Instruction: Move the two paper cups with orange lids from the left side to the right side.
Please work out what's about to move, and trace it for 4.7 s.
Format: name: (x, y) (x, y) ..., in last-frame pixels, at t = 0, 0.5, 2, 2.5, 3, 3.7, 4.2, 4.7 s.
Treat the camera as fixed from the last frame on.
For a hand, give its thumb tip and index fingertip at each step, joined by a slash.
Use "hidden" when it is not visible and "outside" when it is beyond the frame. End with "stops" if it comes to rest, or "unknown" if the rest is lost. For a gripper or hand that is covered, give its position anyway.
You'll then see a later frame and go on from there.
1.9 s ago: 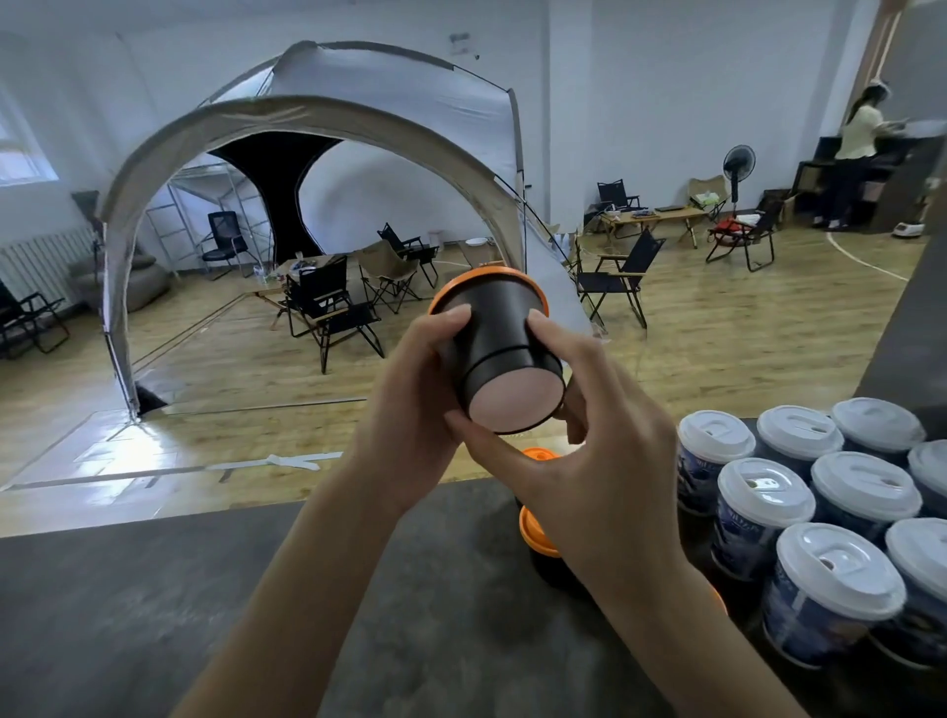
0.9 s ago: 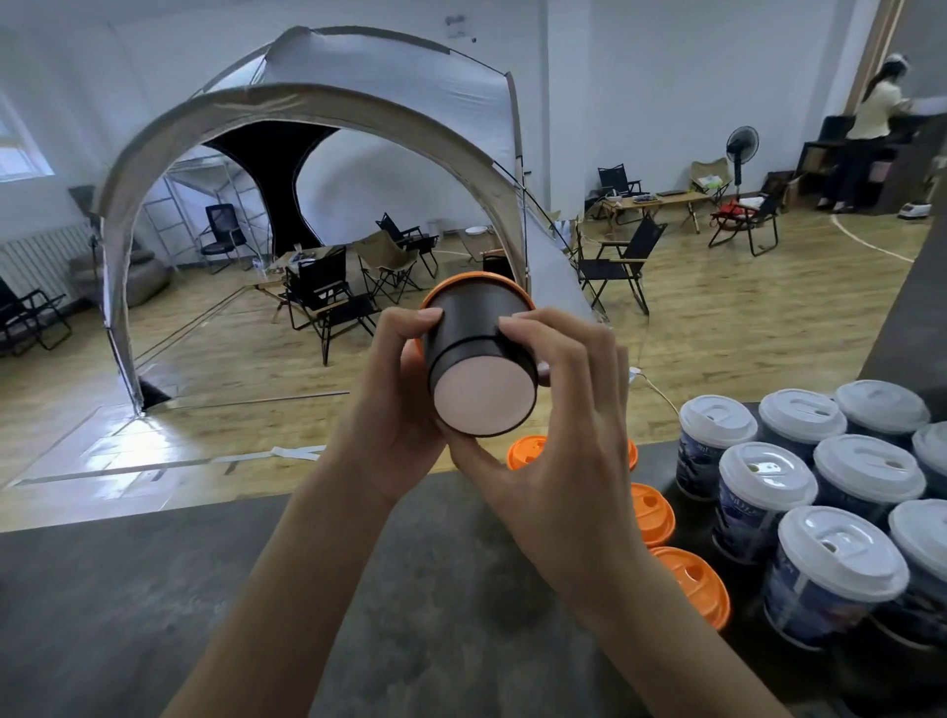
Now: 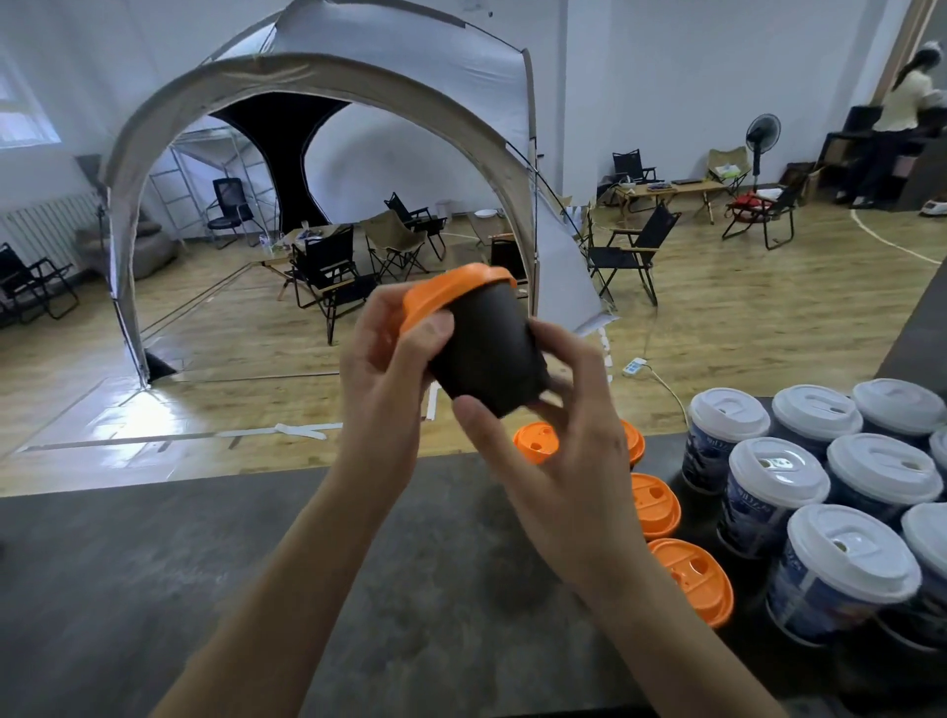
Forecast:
black paper cup with orange lid: (476, 338) (467, 475) (581, 596) stops
black paper cup with orange lid: hidden outside outside outside outside outside (212, 565) (384, 588)
black paper cup with orange lid: hidden hidden hidden outside outside outside (69, 600) (201, 569)
left hand: (445, 320)/(451, 311) (437, 462)/(479, 448) (588, 621)/(535, 555) outside/(258, 702) outside outside (71, 614)/(59, 560) (239, 582)/(224, 536)
right hand: (455, 413)/(519, 327) (421, 511)/(471, 430) (574, 708)/(604, 637) (334, 677)/(332, 634) outside outside (149, 599)/(194, 517) (339, 622)/(394, 527)

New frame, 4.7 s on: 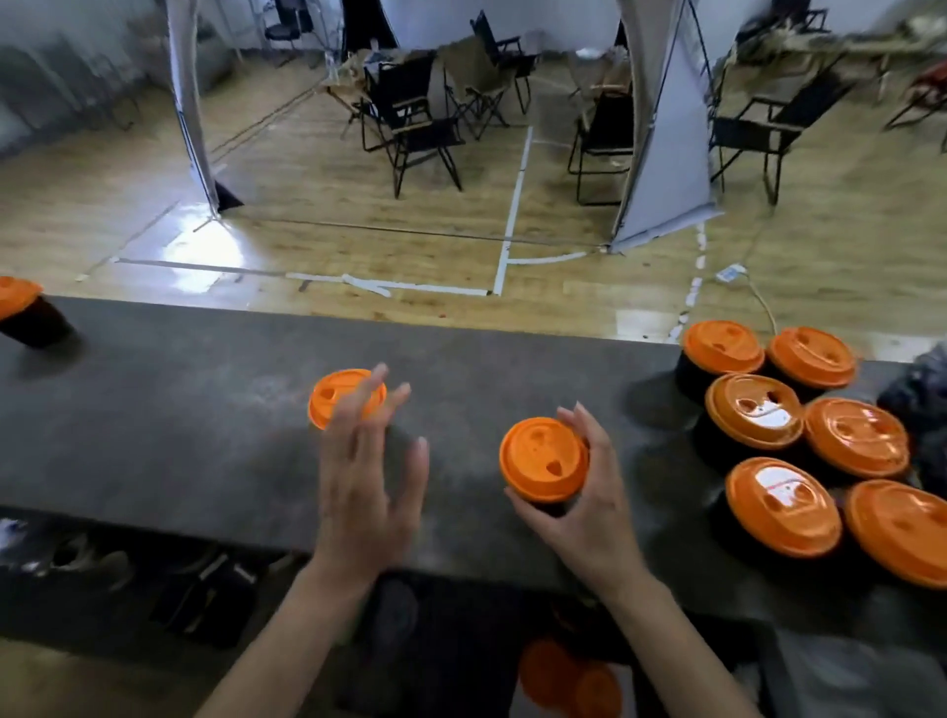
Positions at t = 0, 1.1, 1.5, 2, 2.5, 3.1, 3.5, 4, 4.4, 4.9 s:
left hand: (423, 439)/(404, 388) (503, 413)/(547, 429) (508, 404)/(541, 433) (506, 408)/(546, 420) (515, 401)/(554, 418) (514, 409)/(552, 420) (508, 413)/(551, 422) (519, 402)/(551, 408) (510, 405)/(544, 405) (505, 415)/(547, 422)
right hand: (509, 493)/(567, 410) (508, 500)/(547, 438) (517, 498)/(550, 440) (514, 491)/(560, 441) (521, 494)/(555, 440) stops

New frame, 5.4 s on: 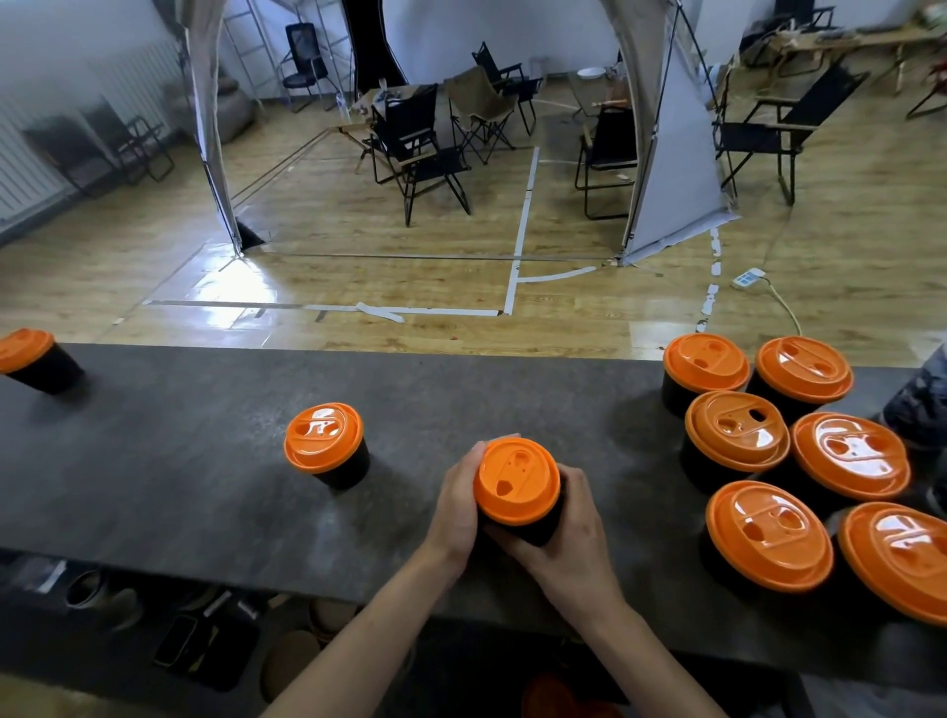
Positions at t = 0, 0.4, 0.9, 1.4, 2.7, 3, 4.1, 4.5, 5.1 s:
black paper cup with orange lid: (519, 489) (521, 490) (527, 493) (521, 486) hidden (704, 163) (575, 154) (607, 20) (554, 56)

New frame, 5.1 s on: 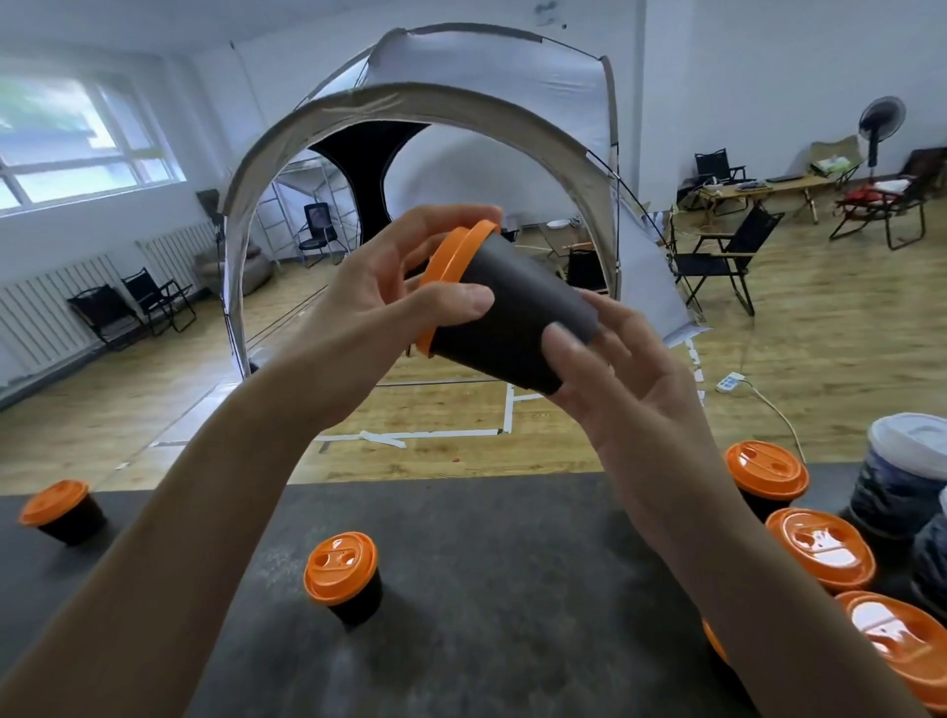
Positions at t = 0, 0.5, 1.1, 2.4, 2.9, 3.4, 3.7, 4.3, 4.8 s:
black paper cup with orange lid: (503, 308) (519, 268) (507, 270) (492, 397) (493, 464) (518, 522) (517, 517) (587, 483) (602, 486)
left hand: (484, 299)/(496, 215) (507, 210)/(504, 226) (468, 197)/(527, 221) (467, 348)/(481, 341) (486, 413)/(501, 426) (471, 500)/(535, 503) (459, 507)/(529, 505) (615, 512)/(572, 451) (624, 523)/(562, 451)
right hand: (563, 335)/(555, 296) (522, 326)/(545, 295) (538, 298)/(518, 305) (477, 464)/(534, 396) (488, 526)/(526, 447) (492, 535)/(526, 461) (490, 542)/(515, 470) (582, 595)/(602, 545) (600, 621)/(599, 574)

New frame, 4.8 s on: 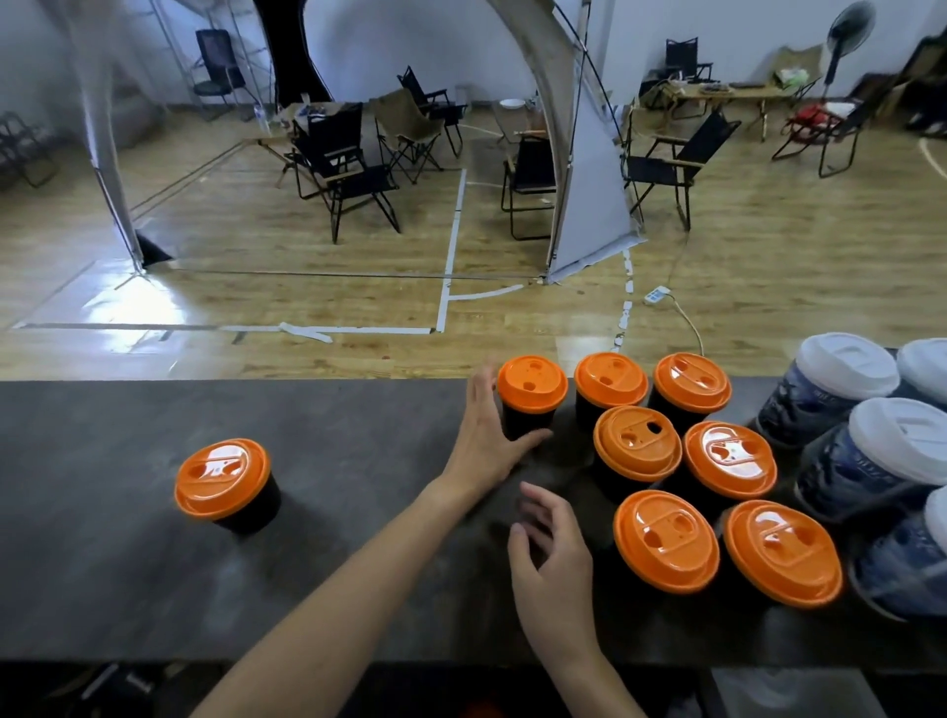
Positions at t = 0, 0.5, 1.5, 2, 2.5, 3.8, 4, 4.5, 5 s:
black paper cup with orange lid: (228, 487) (228, 487) (445, 533) (438, 530) (437, 528) (436, 545) stops
left hand: (549, 432)/(491, 355) (292, 473)/(253, 432) (419, 508)/(427, 477) (389, 487)/(435, 491) (382, 478)/(431, 482) (397, 486)/(445, 492) (399, 486)/(448, 488) (398, 478)/(443, 480) (393, 487)/(444, 489)
right hand: (514, 529)/(518, 486) (400, 486)/(403, 452) (418, 576)/(461, 497) (417, 577)/(448, 505) (410, 577)/(446, 500) (414, 594)/(436, 505) (403, 598)/(444, 497) (417, 591)/(442, 505) (404, 595)/(436, 499)

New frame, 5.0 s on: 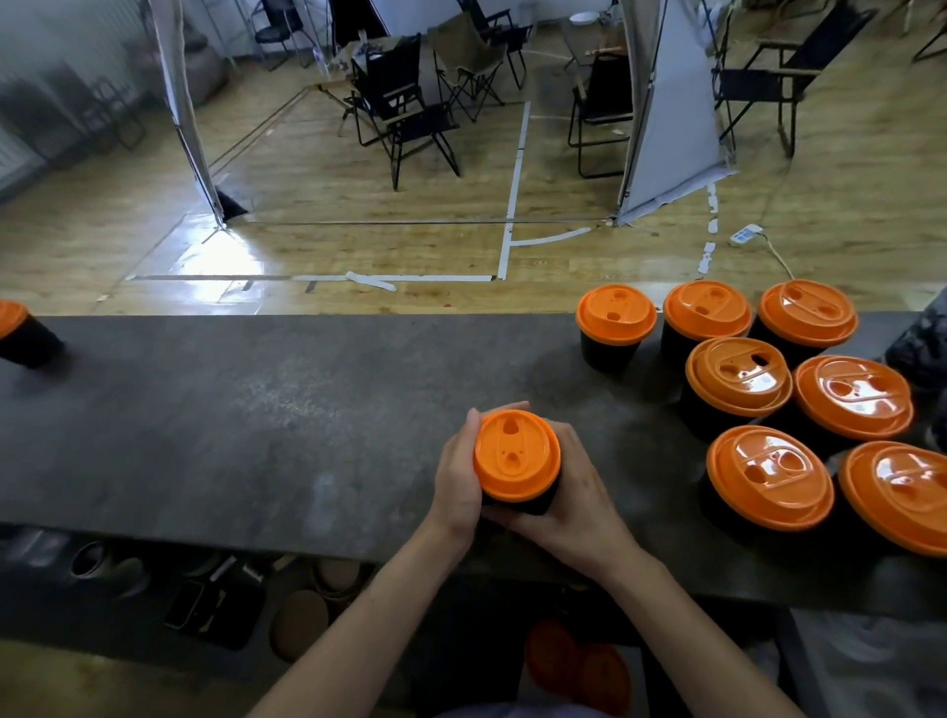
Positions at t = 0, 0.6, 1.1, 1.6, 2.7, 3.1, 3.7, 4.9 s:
black paper cup with orange lid: (518, 462) (518, 464) (521, 456) (519, 459) (518, 457) (517, 458) (531, 333) (589, 61)
left hand: (472, 412)/(521, 417) (479, 404)/(523, 405) (482, 410)/(520, 404) (483, 406)/(521, 402) (479, 403)/(518, 410) (478, 405)/(518, 410) (517, 300)/(530, 285) (550, 29)/(567, 2)
right hand: (485, 512)/(516, 425) (505, 512)/(520, 436) (488, 506)/(528, 418) (497, 507)/(523, 433) (488, 504)/(521, 429) (492, 508)/(521, 426) (582, 303)/(480, 365) (702, 29)/(492, 156)

